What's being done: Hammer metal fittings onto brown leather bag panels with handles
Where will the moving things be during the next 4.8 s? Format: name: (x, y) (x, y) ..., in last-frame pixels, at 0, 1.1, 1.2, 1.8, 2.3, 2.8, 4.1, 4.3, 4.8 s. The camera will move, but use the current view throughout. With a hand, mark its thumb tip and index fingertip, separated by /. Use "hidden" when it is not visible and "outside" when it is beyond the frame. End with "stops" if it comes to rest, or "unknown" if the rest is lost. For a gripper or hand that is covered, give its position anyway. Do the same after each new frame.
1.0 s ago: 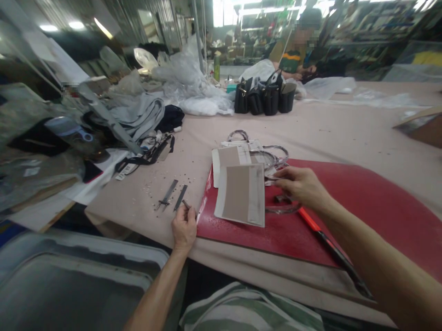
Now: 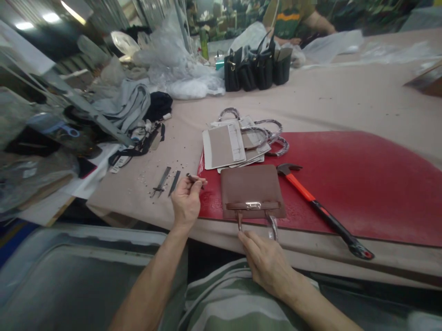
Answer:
brown leather bag panel with handle: (252, 191) (245, 188) (246, 189) (247, 182) stops
pronged metal punch with white band: (162, 181) (162, 181) (162, 181) (162, 181) (162, 181) hidden (160, 172) (173, 169) (207, 185)
small round metal punch: (194, 180) (196, 181) (188, 180) (244, 148) (203, 149) (169, 168) hidden hidden hidden
left hand: (201, 181)/(199, 180) (203, 181)/(200, 182) (194, 178)/(192, 179) (248, 154)/(249, 155) (212, 150)/(208, 151) (175, 170)/(174, 170) (167, 176)/(160, 177) (181, 172)/(177, 173) (214, 192)/(211, 184)
right hand: (252, 251)/(236, 238) (247, 206)/(244, 205) (247, 206)/(243, 206) (245, 199)/(243, 200) (244, 198)/(242, 197) (250, 197)/(250, 196) stops

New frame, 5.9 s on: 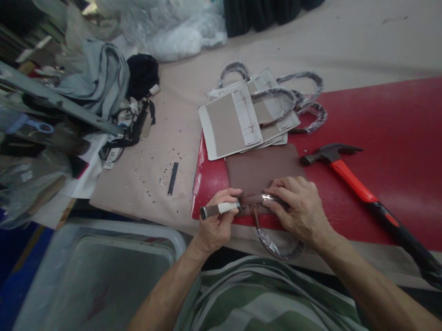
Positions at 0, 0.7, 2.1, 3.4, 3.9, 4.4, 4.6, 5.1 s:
claw hammer with red and black handle: (373, 203) (373, 203) (373, 203) hidden hidden (400, 220) (389, 213) (404, 232)
pronged metal punch with white band: (221, 209) (224, 215) (237, 204) (240, 200) (241, 200) (240, 201) (241, 206) (215, 195)
left hand: (237, 208)/(239, 201) (236, 210)/(240, 204) (242, 203)/(247, 199) (243, 203)/(250, 201) (242, 202)/(250, 201) (243, 203)/(249, 201) (243, 204)/(248, 201) (230, 192)/(231, 186)

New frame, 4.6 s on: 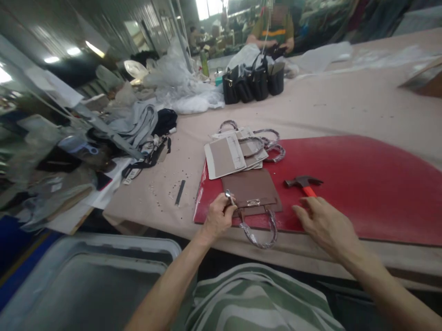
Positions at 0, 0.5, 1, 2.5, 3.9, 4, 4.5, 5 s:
brown leather bag panel with handle: (250, 191) (250, 195) (249, 199) (242, 204) stops
claw hammer with red and black handle: (319, 208) (328, 219) stops
pronged metal punch with white band: (230, 199) (213, 194) (236, 190) (240, 195) (249, 197) (249, 197) (247, 193) (251, 196)
left hand: (233, 205)/(236, 203) (224, 197)/(225, 194) (247, 198)/(249, 195) (254, 205)/(254, 202) (258, 207)/(261, 203) stops
right hand: (296, 205)/(300, 207) (270, 219)/(275, 211) (265, 225)/(276, 222) (259, 221)/(255, 214) (265, 225)/(262, 222) (265, 225)/(262, 222) (264, 224)/(261, 221) (264, 221)/(263, 223)

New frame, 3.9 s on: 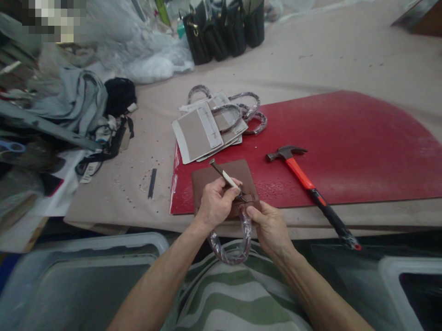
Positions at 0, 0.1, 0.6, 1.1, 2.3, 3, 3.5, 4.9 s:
brown leather bag panel with handle: (224, 190) (225, 189) (223, 187) (223, 188) (220, 180) stops
claw hammer with red and black handle: (313, 190) (313, 190) (313, 190) (313, 190) (316, 192) (424, 170) (365, 194) (319, 182)
pronged metal punch with white band: (227, 178) (228, 178) (223, 173) (229, 176) (244, 181) (247, 179) (246, 180) (136, 169)
left hand: (237, 188)/(241, 183) (237, 188)/(241, 184) (235, 186)/(239, 182) (237, 189)/(242, 182) (244, 187)/(248, 186) (246, 188)/(251, 187) (246, 188)/(249, 189) (149, 174)/(150, 180)
right hand: (245, 208)/(243, 203) (245, 208)/(243, 203) (244, 207)/(242, 202) (244, 204)/(244, 205) (307, 195)/(307, 189) (378, 169)/(364, 192) (353, 208)/(366, 217) (246, 194)/(242, 182)

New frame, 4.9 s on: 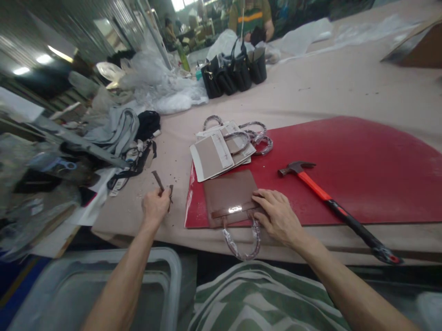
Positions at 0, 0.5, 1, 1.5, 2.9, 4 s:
pronged metal punch with white band: (160, 185) (158, 196) stops
flat dark metal chisel: (171, 194) (171, 194) (171, 194) (171, 194) (172, 193) (185, 201)
left hand: (170, 190)/(169, 195) (195, 204)/(196, 201) (219, 216)/(223, 217) (213, 219)/(223, 220) (173, 197)/(169, 200) (191, 202)/(189, 198)
right hand: (257, 212)/(253, 200) (257, 209)/(252, 201) (255, 210)/(246, 208) (262, 210)/(254, 217) (249, 214)/(246, 204) (249, 215)/(247, 206)

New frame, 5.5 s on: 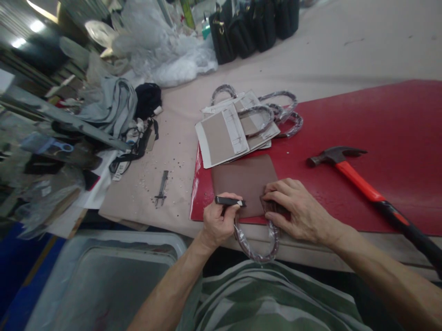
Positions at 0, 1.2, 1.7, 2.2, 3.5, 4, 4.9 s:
claw hammer with red and black handle: (380, 202) (380, 202) (423, 213) hidden (370, 210) stops
flat dark metal chisel: (229, 201) (239, 202) (241, 199) (240, 201) (233, 202) (231, 195) (243, 198)
left hand: (236, 203)/(238, 199) (242, 202)/(245, 198) (244, 203)/(247, 197) (244, 203)/(248, 197) (240, 204)/(242, 202) (239, 198)/(240, 196) (246, 199)/(250, 198)
right hand: (266, 213)/(263, 204) (366, 193)/(381, 202) (356, 200)/(366, 220) unknown

